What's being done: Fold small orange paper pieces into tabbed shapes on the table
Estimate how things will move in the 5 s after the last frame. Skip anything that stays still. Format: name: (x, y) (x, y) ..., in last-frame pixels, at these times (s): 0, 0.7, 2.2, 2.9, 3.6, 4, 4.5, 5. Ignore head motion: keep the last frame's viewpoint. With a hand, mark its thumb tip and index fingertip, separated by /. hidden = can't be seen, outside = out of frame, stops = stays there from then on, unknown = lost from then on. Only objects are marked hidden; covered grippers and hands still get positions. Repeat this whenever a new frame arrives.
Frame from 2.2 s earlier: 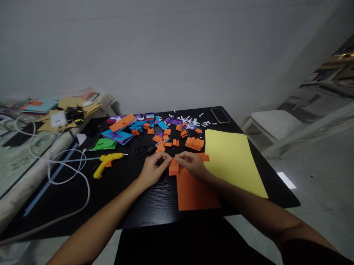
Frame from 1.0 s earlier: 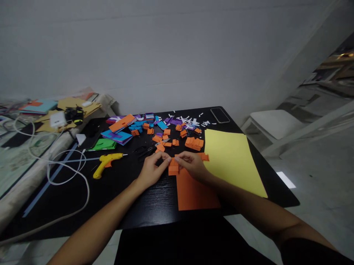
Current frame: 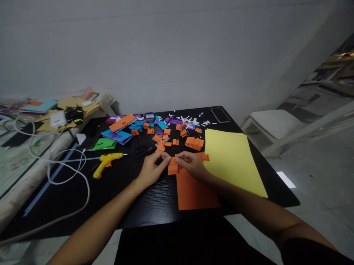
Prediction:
creased orange paper strip: (173, 166) (173, 164) (172, 161) (176, 160) (175, 159) (173, 160) (171, 159) (169, 160)
left hand: (170, 158)/(170, 160) (168, 156)/(168, 159) (160, 148)/(170, 158) (172, 161)/(173, 155) (171, 157)/(169, 151) (170, 157)/(170, 157) (167, 153)/(164, 153) (164, 150)/(160, 151)
right hand: (174, 159)/(175, 161) (173, 160)/(176, 162) (176, 160)/(175, 161) (179, 157)/(176, 153) (173, 166)/(175, 161) (172, 165)/(176, 162) (171, 168)/(174, 156) (170, 171)/(172, 162)

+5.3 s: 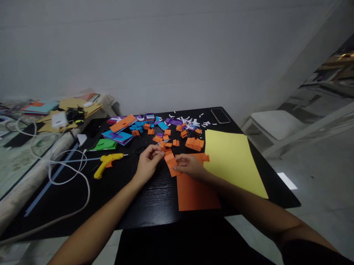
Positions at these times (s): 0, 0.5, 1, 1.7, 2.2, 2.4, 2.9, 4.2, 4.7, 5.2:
left hand: (165, 152)/(161, 151) (164, 152)/(161, 150) (164, 150)/(160, 149) (164, 150)/(161, 150) (166, 154)/(162, 150) (166, 154)/(162, 151) (167, 154)/(166, 150) (171, 159)/(170, 153) (172, 158)/(172, 158) (170, 155)/(168, 154)
right hand: (172, 169)/(174, 162) (176, 167)/(172, 162) (174, 170)/(172, 162) (174, 169)/(172, 162) (173, 168)/(173, 163) (172, 168)/(174, 164) (172, 165)/(177, 167) (174, 163)/(175, 154) (175, 159)/(177, 158) (173, 168)/(173, 154)

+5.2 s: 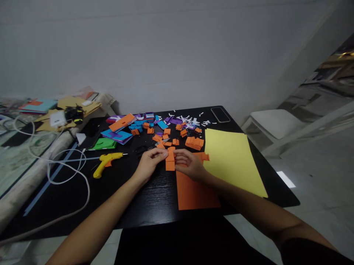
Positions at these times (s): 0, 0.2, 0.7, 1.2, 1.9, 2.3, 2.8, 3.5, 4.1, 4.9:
left hand: (169, 154)/(168, 153) (171, 155)/(169, 154) (171, 157)/(169, 157) (172, 158)/(171, 159) (174, 162)/(172, 153) (172, 160)/(170, 158) (171, 157)/(170, 153) (170, 157)/(167, 153) (172, 160)/(171, 155) (170, 161)/(174, 157)
right hand: (172, 167)/(172, 153) (171, 169)/(173, 155) (171, 172)/(172, 157) (172, 163)/(176, 154) (172, 163)/(175, 157) (173, 161)/(176, 157) (173, 163)/(176, 154) (174, 161)/(174, 154) (178, 153)/(178, 154) (177, 153)/(179, 155)

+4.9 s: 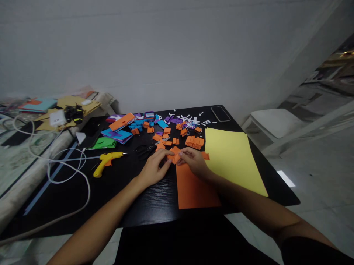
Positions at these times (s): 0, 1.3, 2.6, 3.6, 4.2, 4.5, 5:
creased orange paper strip: (175, 155) (174, 161) (174, 160) (174, 162) (173, 159) (174, 160) (175, 162)
left hand: (170, 160)/(174, 156) (170, 158)/(170, 157) (170, 158)/(170, 153) (170, 158)/(168, 152) (172, 157)/(167, 149) (173, 157)/(167, 149) (176, 162)/(171, 151)
right hand: (178, 152)/(179, 155) (181, 160)/(181, 159) (178, 163)/(174, 158) (173, 160)/(175, 160) (174, 159)/(178, 156) (174, 161)/(177, 159) (175, 161)/(176, 163)

